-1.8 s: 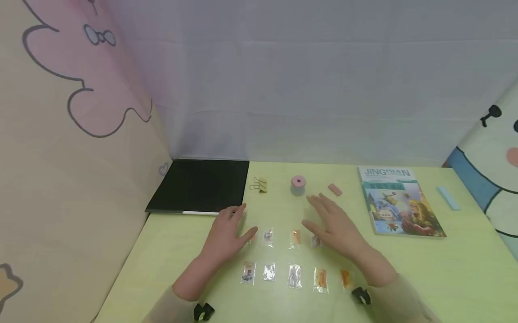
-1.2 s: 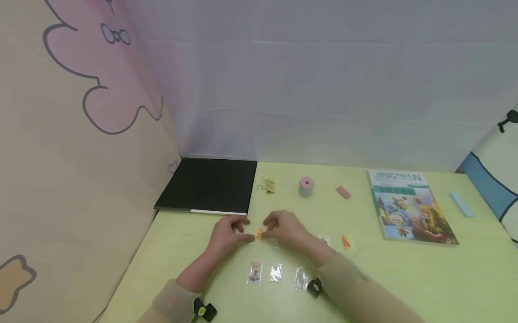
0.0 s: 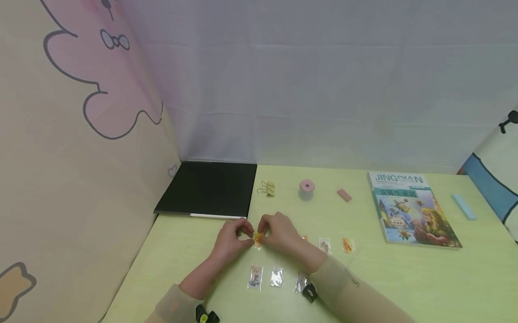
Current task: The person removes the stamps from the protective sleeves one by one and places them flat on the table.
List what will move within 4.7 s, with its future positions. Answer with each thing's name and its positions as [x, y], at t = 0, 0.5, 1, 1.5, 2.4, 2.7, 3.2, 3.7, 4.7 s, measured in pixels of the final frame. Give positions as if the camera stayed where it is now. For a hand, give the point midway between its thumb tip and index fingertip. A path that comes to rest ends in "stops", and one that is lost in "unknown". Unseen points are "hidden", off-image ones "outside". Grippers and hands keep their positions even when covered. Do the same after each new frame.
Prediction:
orange stamp: [258, 240] [261, 234] [264, 235] [264, 237] [265, 241] [265, 241] [265, 241] [263, 240] [263, 222]
right hand: [258, 236] [262, 229] [267, 230] [266, 228] [268, 235] [270, 233] [268, 233] [266, 236] [268, 223]

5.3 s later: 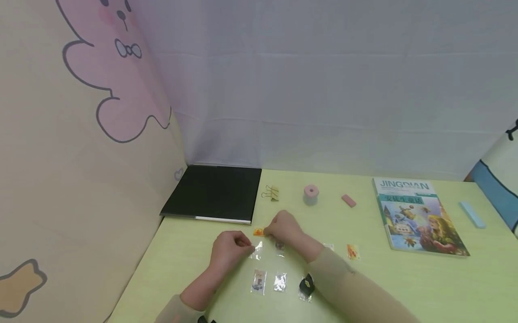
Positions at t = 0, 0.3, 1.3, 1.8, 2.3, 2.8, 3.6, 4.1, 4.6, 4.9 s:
white and purple stamp: [279, 246] [279, 246] [280, 245] [280, 243] [279, 244] [279, 236] [278, 234] [279, 233] [280, 232] [286, 226]
clear plastic sleeve: [280, 249] [280, 249] [280, 247] [280, 245] [279, 245] [279, 237] [278, 235] [279, 233] [279, 234] [277, 237]
left hand: [249, 247] [248, 245] [274, 240] [275, 242] [276, 243] [274, 233] stops
right hand: [267, 235] [266, 232] [282, 240] [281, 242] [281, 240] [280, 232] [282, 234] [281, 233] [283, 231] [286, 227]

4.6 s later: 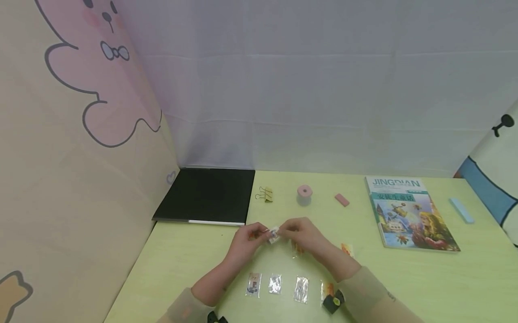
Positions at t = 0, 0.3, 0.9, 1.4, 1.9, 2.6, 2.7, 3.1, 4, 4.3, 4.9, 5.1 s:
white and purple stamp: [274, 234] [280, 227] [283, 220] [278, 229] [276, 230] [275, 232] [275, 231] [275, 231] hidden hidden hidden hidden
clear plastic sleeve: [273, 236] [271, 239] [270, 248] [273, 253] [277, 253] [276, 253] [276, 253] [275, 251] hidden hidden hidden hidden
left hand: [269, 234] [268, 235] [265, 244] [265, 252] [266, 256] [265, 256] [265, 256] [266, 254] [294, 244] stops
right hand: [277, 233] [280, 229] [287, 222] [282, 234] [282, 235] [280, 234] [280, 234] [281, 233] [301, 243] stops

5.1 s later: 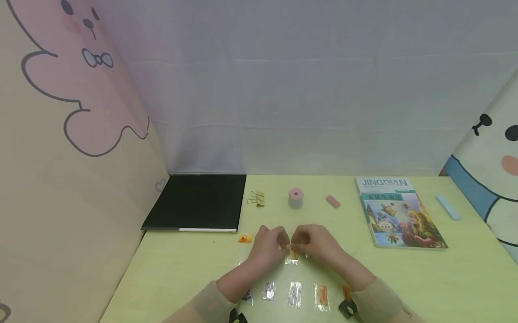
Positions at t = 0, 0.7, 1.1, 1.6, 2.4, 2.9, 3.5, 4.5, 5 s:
yellow-orange stamp: [292, 252] [290, 244] [289, 246] [289, 249] [288, 248] [296, 237] [291, 234] [288, 238] [288, 239]
left hand: [286, 247] [284, 239] [283, 241] [285, 243] [284, 242] [282, 244] [284, 254] stops
right hand: [292, 245] [291, 234] [292, 237] [293, 240] [289, 243] [296, 234] [296, 233] [296, 240] [295, 239]

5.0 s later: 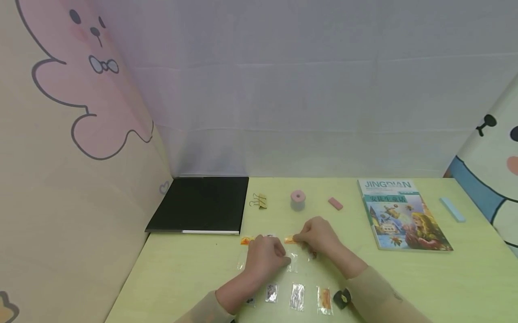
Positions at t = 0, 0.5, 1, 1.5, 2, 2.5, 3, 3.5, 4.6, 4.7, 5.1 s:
white patterned stamp: [312, 256] [312, 256] [312, 250] [312, 251] [314, 254] [311, 244] [308, 243] stops
clear plastic sleeve: [312, 257] [312, 257] [312, 251] [312, 251] [314, 255] [311, 245] stops
left hand: [285, 258] [301, 247] [310, 246] [311, 250] [311, 248] [306, 238] stops
right hand: [297, 240] [310, 241] [313, 248] [313, 249] [315, 248] [314, 237] stops

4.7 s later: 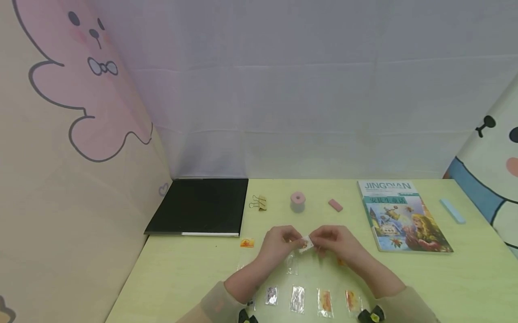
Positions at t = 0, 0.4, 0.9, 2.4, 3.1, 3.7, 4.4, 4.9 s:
clear plastic sleeve: [307, 246] [307, 246] [306, 250] [316, 261] [315, 261] hidden hidden hidden
left hand: [302, 241] [304, 241] [303, 245] [309, 265] [309, 260] [335, 252] [340, 257] [339, 257]
right hand: [311, 240] [310, 241] [319, 234] [317, 239] [319, 237] [338, 247] [341, 256] [341, 256]

